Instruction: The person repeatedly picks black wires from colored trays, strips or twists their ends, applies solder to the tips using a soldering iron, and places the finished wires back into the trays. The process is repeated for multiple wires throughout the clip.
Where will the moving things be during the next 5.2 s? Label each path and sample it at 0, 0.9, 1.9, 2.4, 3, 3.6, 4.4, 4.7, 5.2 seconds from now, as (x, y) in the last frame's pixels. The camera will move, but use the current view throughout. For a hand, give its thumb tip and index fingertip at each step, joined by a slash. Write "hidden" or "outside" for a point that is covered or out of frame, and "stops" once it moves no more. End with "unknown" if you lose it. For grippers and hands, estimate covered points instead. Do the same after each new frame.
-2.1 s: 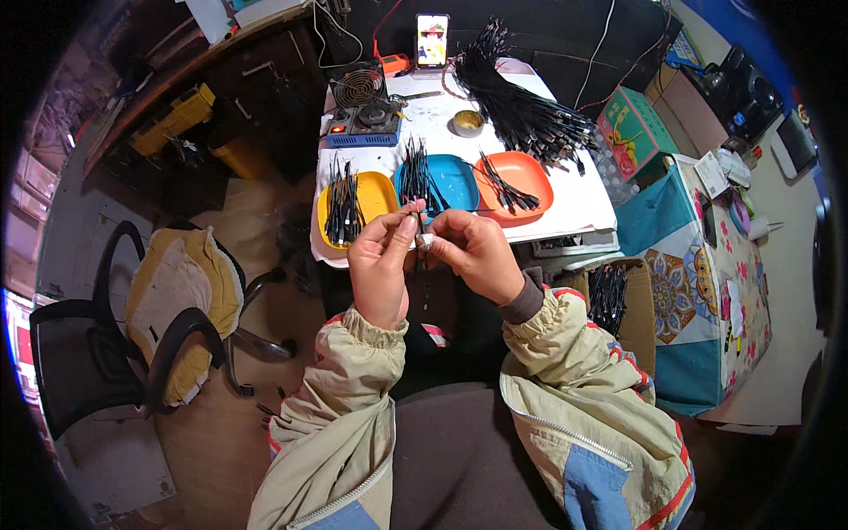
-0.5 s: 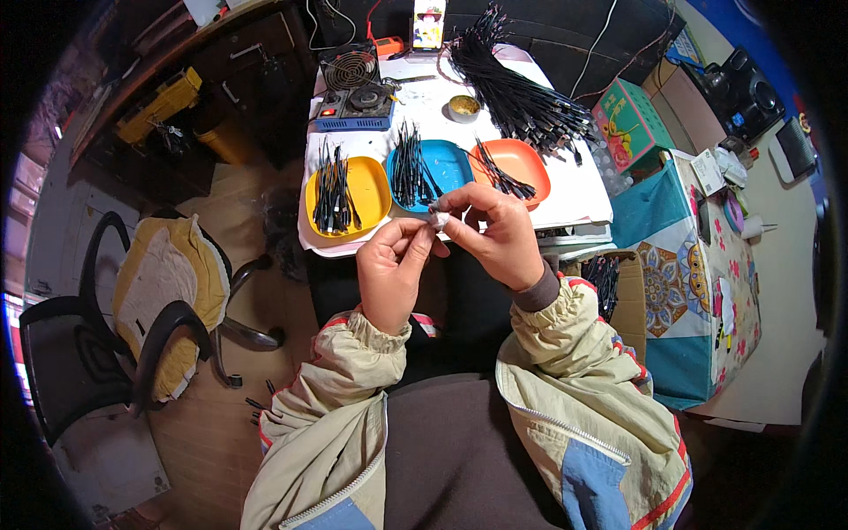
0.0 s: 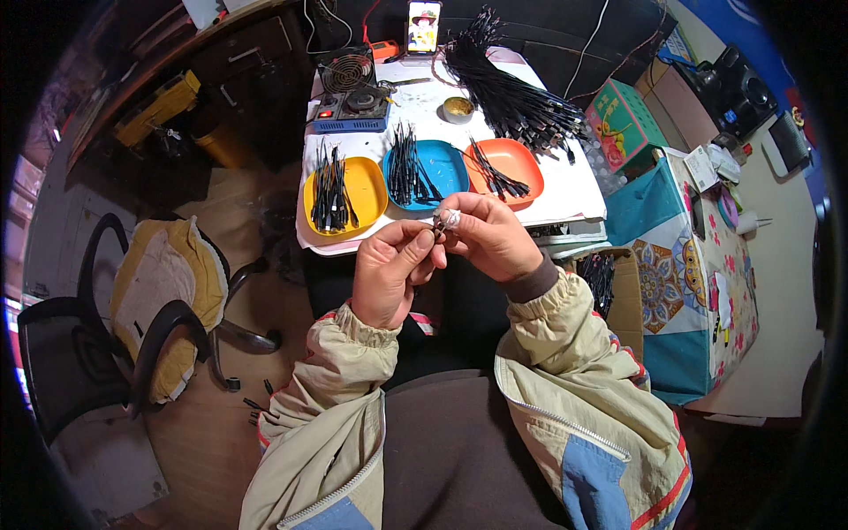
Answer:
bunch of black wires with stripped ends: (437, 232) (433, 227) (439, 237) (435, 223) (396, 203) (390, 191) (412, 218) (418, 211) (436, 227)
short black wire: hidden hidden hidden hidden hidden hidden (477, 153) (438, 225) (447, 238)
left hand: (424, 231)/(438, 231) (423, 229)/(431, 230) (427, 236)/(441, 236) (425, 227)/(439, 226) (393, 206)/(398, 204) (387, 192)/(391, 197) (409, 223)/(417, 220) (415, 213)/(424, 205) (436, 229)/(445, 220)
right hand: (452, 213)/(442, 220) (454, 225)/(455, 214) (454, 225)/(452, 218) (446, 209)/(442, 213) (434, 141)/(433, 124) (435, 18)/outside (484, 165)/(484, 158) (452, 237)/(448, 231) (464, 252)/(460, 245)

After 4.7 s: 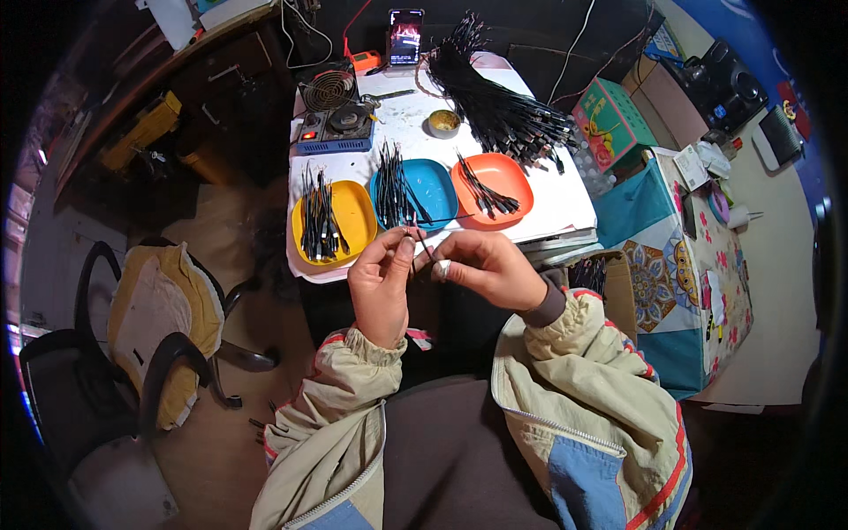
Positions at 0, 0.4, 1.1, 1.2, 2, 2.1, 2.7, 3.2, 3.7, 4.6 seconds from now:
bunch of black wires with stripped ends: (408, 241) (426, 256) (444, 267) (445, 268) (455, 292) (456, 294) (429, 273) (420, 266) (367, 204) (335, 258)
short black wire: (428, 253) (438, 267) hidden hidden hidden hidden hidden hidden hidden hidden
long black cable: hidden hidden hidden hidden hidden hidden (497, 90) (549, 80) (418, 282) (368, 269)
left hand: (405, 243)/(414, 233) (427, 260)/(435, 250) (439, 271)/(448, 265) (439, 271)/(449, 266) (454, 299)/(460, 292) (453, 300)/(459, 296) (429, 279)/(435, 280) (420, 269)/(429, 272) (361, 206)/(378, 204) (342, 268)/(355, 253)
right hand: (443, 265)/(438, 258) (455, 279)/(451, 272) (463, 264)/(456, 258) (464, 264)/(455, 260) (467, 281)/(458, 275) (461, 279)/(448, 279) (497, 89)/(500, 87) (540, 57)/(542, 57) (454, 315)/(460, 309) (400, 245)/(394, 228)

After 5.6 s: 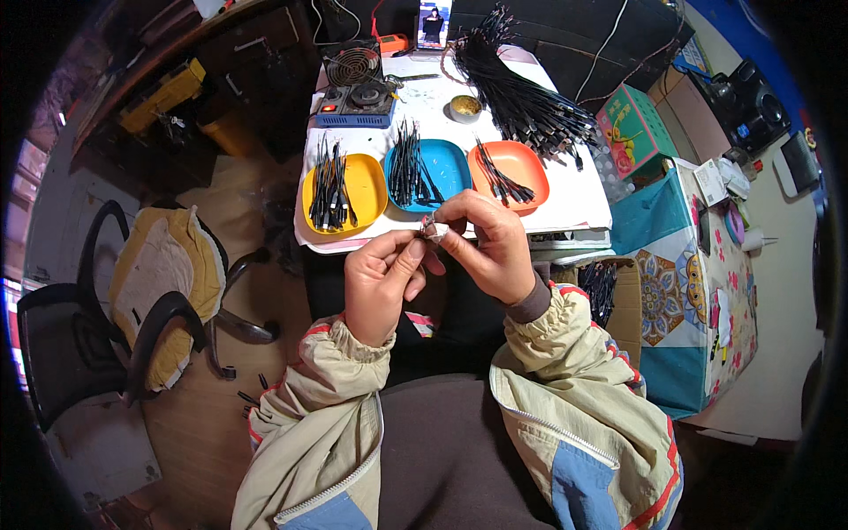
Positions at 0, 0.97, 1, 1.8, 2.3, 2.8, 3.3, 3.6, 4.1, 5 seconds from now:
bunch of black wires with stripped ends: (423, 238) (436, 260) (435, 259) (441, 265) (432, 261) (434, 262) (435, 277) (443, 292) (440, 279) (448, 285)
left hand: (419, 240)/(432, 234) (430, 267)/(445, 268) (429, 266)/(444, 267) (440, 268)/(453, 273) (427, 268)/(438, 272) (428, 267)/(441, 268) (429, 281)/(442, 290) (435, 295)/(446, 303) (432, 290)/(433, 275) (440, 295)/(441, 281)
right hand: (440, 233)/(441, 222) (458, 236)/(444, 235) (465, 227)/(451, 225) (447, 247)/(440, 231) (442, 240)/(451, 256) (434, 246)/(443, 255) (468, 278)/(457, 246) (466, 292)/(458, 275) (465, 287)/(464, 268) (463, 287)/(469, 275)

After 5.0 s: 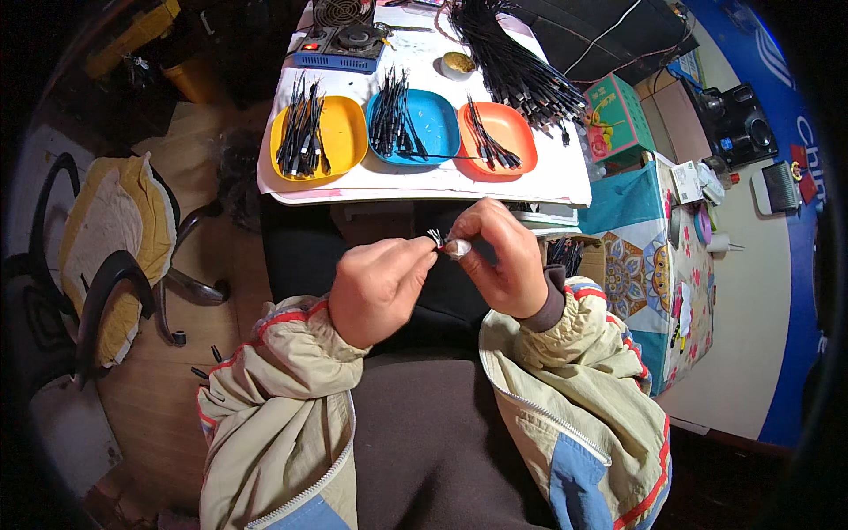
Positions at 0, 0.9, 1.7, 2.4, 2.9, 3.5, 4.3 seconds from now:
bunch of black wires with stripped ends: (437, 246) (439, 263) (435, 271) (436, 267) (446, 274) (449, 281) (449, 258)
left hand: (429, 257)/(432, 241) (431, 264)/(428, 248) (425, 273)/(433, 265) (429, 268)/(434, 264) (437, 274)/(445, 269) (436, 275)/(456, 268) (436, 266)/(446, 255)
right hand: (452, 250)/(462, 237) (450, 274)/(452, 251) (458, 278)/(460, 258) (460, 277)/(468, 256) (468, 270)/(455, 279) (461, 282)/(472, 266) (460, 262)/(469, 249)

